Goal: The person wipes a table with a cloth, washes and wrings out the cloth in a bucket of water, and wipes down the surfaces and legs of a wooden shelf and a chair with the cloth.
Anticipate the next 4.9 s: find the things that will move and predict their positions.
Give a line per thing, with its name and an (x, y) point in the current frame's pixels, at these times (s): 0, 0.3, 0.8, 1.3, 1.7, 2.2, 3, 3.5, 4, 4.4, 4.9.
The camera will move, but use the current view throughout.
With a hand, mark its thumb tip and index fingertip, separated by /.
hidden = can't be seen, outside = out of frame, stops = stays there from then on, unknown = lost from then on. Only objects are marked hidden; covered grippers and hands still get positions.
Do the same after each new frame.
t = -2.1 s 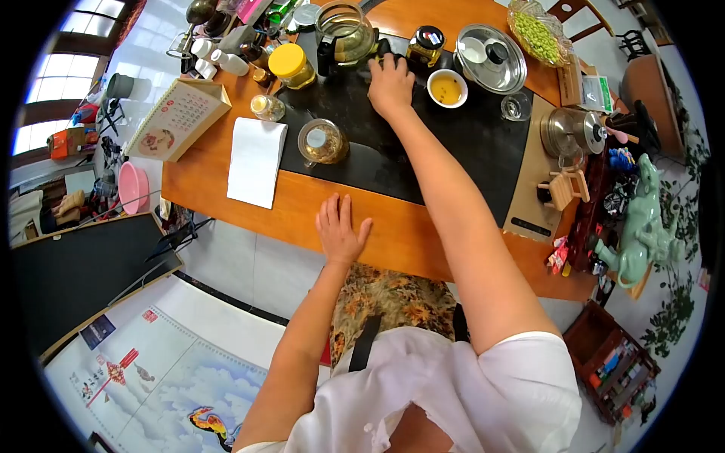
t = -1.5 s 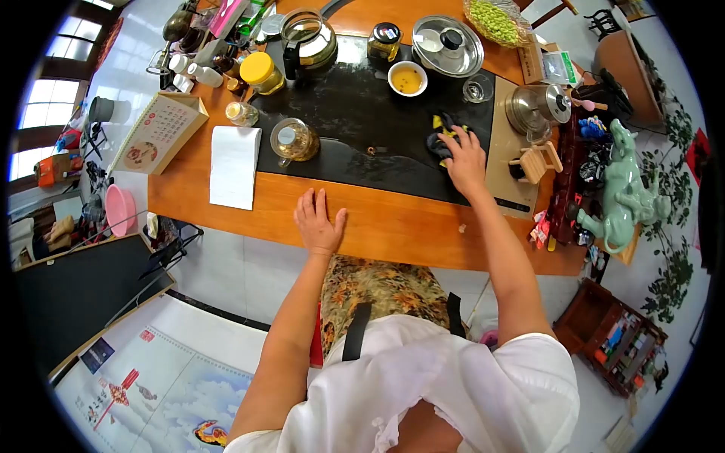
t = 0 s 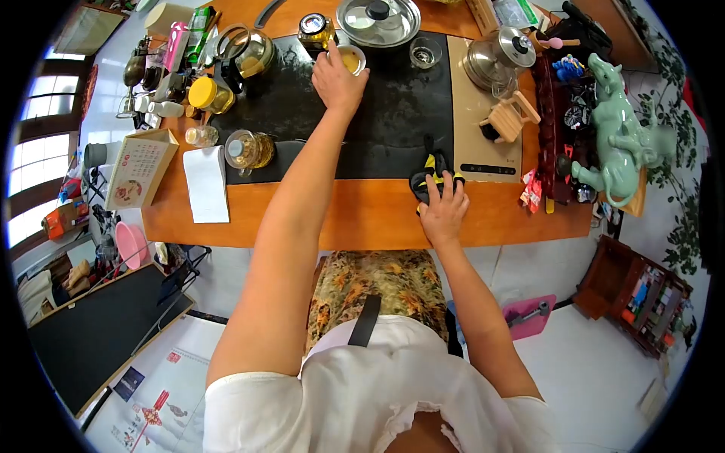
yellow and dark grey cloth: (434, 177) (429, 179) (424, 178) (418, 181) (410, 185) (410, 184) (397, 184) (374, 214) (412, 199) (369, 94) (290, 123)
small white tea bowl: (349, 61) (346, 75) (322, 170) (295, 283) (321, 245) (310, 257) (287, 285) (363, 133) (429, 105) stops
left hand: (368, 71)/(331, 43) (360, 86)/(326, 54) (339, 181)/(293, 155) (310, 288)/(272, 290) (328, 250)/(301, 247) (343, 196)/(327, 200) (305, 291)/(259, 287) (376, 152)/(349, 109) (441, 122)/(419, 79) (318, 200)/(294, 186) (327, 201)/(298, 185)
right hand: (427, 203)/(430, 178) (426, 201)/(429, 176) (428, 201)/(425, 177) (425, 196)/(418, 177) (419, 200)/(411, 181) (418, 201)/(412, 181) (405, 204)/(393, 184) (391, 238)/(373, 223) (417, 213)/(414, 191) (354, 117)/(377, 88) (304, 123)/(287, 118)

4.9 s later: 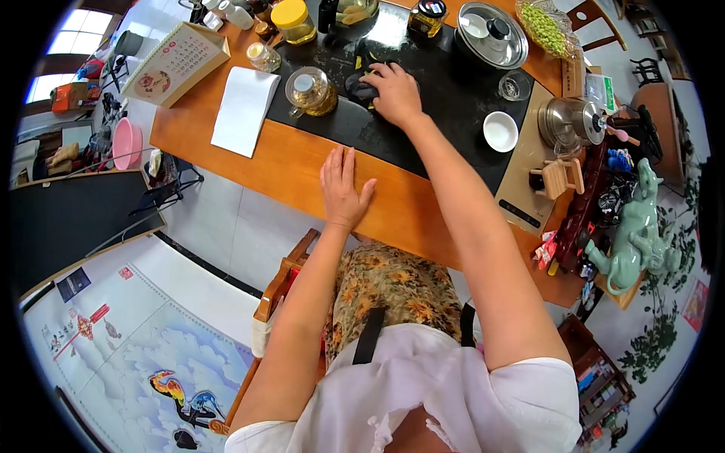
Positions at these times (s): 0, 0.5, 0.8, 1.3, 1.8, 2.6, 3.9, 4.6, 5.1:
yellow and dark grey cloth: (367, 85) (401, 162) (427, 210) (359, 229) (252, 182) (172, 205) (157, 126) (160, 119) (172, 79)
left hand: (373, 178)/(351, 149) (369, 177)/(348, 151) (344, 207)/(323, 183) (293, 293)/(283, 283) (238, 246)/(232, 237) (166, 203)/(176, 192) (154, 130)/(160, 126) (158, 119)/(165, 116) (169, 81)/(177, 80)
right hand: (381, 92)/(367, 79) (414, 183)/(403, 157) (436, 235)/(426, 214) (377, 253)/(352, 240) (259, 200)/(242, 193) (165, 203)/(171, 193) (177, 143)/(172, 125) stops

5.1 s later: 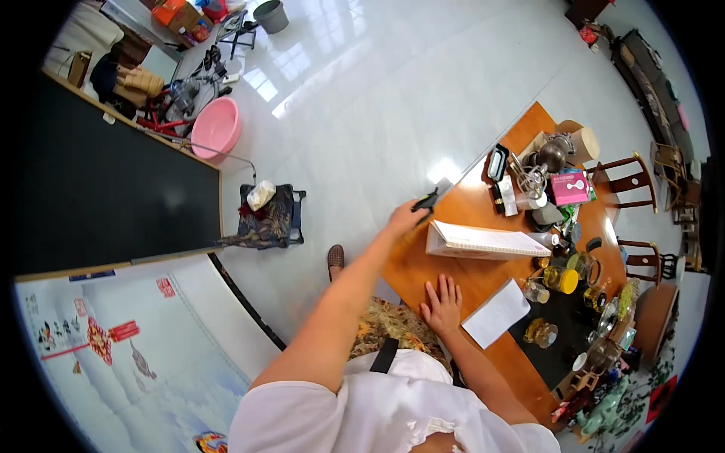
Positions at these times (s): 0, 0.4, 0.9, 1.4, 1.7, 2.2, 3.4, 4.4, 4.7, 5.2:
yellow and dark grey cloth: (425, 205) (391, 234) (448, 182) (480, 151) (506, 131) (527, 109) (556, 53) (611, 62) (629, 67) (650, 76)
left hand: (427, 211)/(423, 206) (395, 236)/(396, 231) (455, 179)/(457, 183) (490, 146)/(488, 150) (513, 130)/(512, 131) (532, 110)/(532, 112) (554, 44)/(557, 63) (556, 22)/(554, 25) (527, 9)/(522, 9) (613, 54)/(609, 57)
right hand: (424, 304)/(429, 283) (417, 294)/(429, 277) (416, 288)/(431, 275) (412, 289)/(427, 281) (361, 298)/(378, 289) (414, 150)/(421, 152) (544, 45)/(561, 55) (616, 65)/(619, 72) (632, 69)/(634, 76) (652, 77)/(654, 83)

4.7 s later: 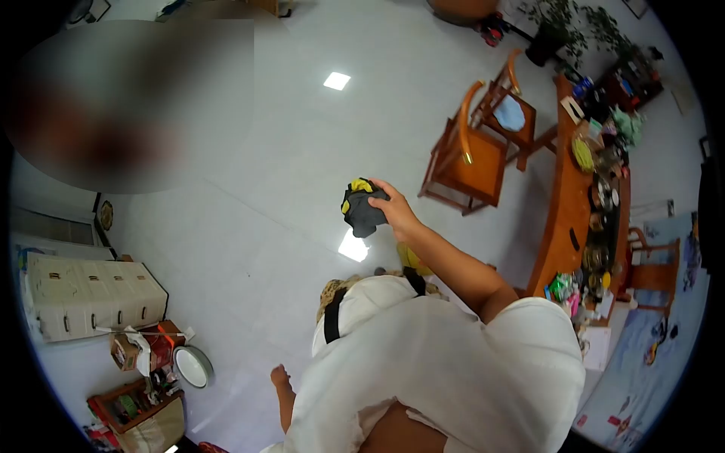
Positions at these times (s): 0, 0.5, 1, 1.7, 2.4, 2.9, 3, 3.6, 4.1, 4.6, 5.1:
yellow and dark grey cloth: (362, 205) (273, 73) (287, 6) outside outside outside outside outside outside stops
left hand: (284, 357)/(286, 360) (241, 167)/(243, 170) (290, 21)/(294, 22) outside outside outside outside outside outside outside outside
right hand: (370, 200)/(368, 181) (293, 84)/(296, 75) (300, 14)/(305, 11) outside outside outside outside outside outside outside outside

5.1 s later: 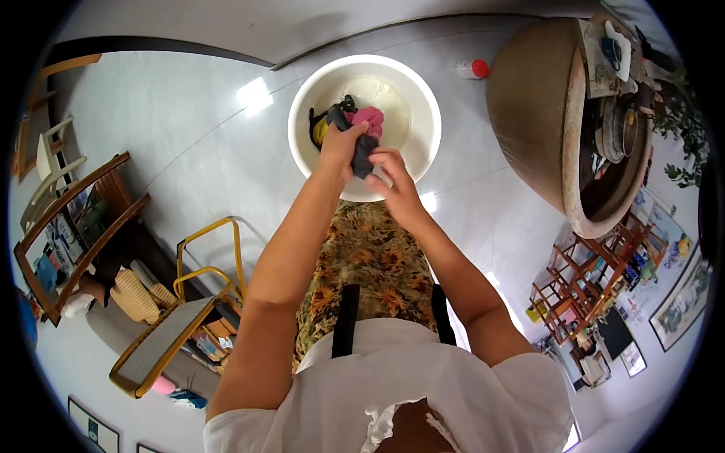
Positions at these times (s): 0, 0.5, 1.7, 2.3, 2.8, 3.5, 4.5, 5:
yellow and dark grey cloth: (323, 126) (323, 126) (355, 128) (381, 130) (357, 130) (364, 106) (372, 133) (322, 222)
pink and dark grey cloth: (360, 134) (379, 129) (353, 150) (364, 124) (365, 165) (349, 133) (342, 128) (359, 178)
left hand: (364, 115)/(364, 117) (389, 127)/(383, 131) (336, 120)/(321, 131) (372, 128)/(368, 118) (343, 115)/(341, 109) (319, 129)/(319, 125) (347, 155)/(343, 148) (385, 189)/(383, 173)
right hand: (364, 180)/(368, 156) (387, 114)/(371, 115) (378, 130)/(372, 133) (394, 121)/(374, 121) (377, 122)/(367, 123) (377, 136)/(391, 125) (394, 137)/(392, 137) (407, 199)/(405, 177)

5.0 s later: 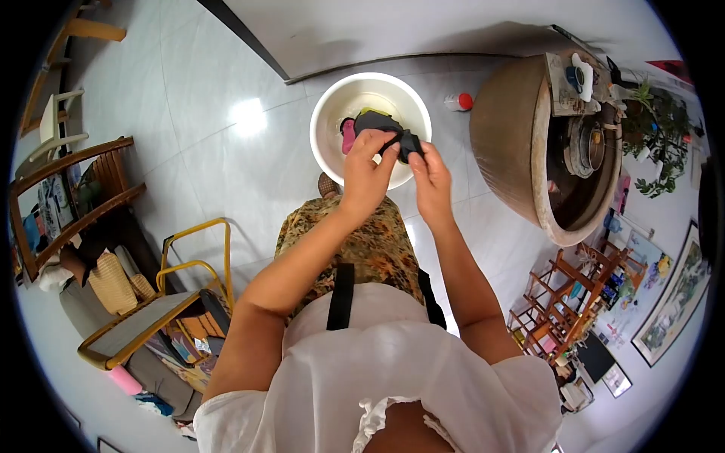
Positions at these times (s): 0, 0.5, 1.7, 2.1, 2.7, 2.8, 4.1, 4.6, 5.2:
yellow and dark grey cloth: (379, 119) (371, 115) (382, 143) (385, 145) (381, 143) (380, 146) (392, 128) (406, 135) (429, 134)
pink and dark grey cloth: (379, 137) (364, 137) (401, 167) (387, 158) (382, 152) (380, 154) (386, 145) (393, 144) (399, 143)
left hand: (396, 147)/(395, 137) (345, 136)/(353, 139) (382, 146)/(396, 149) (398, 148)/(392, 157) (397, 167)/(366, 144) (395, 153)/(384, 150) (395, 160)/(368, 145) (379, 130)/(377, 128) (386, 122)/(387, 131)
right hand: (411, 155)/(409, 143) (376, 156)/(383, 139) (405, 134)/(391, 131) (390, 121)/(387, 119) (373, 130)/(386, 116) (372, 128)/(385, 111) (380, 121)/(383, 112) (406, 114)/(408, 107) (413, 116)/(430, 119)

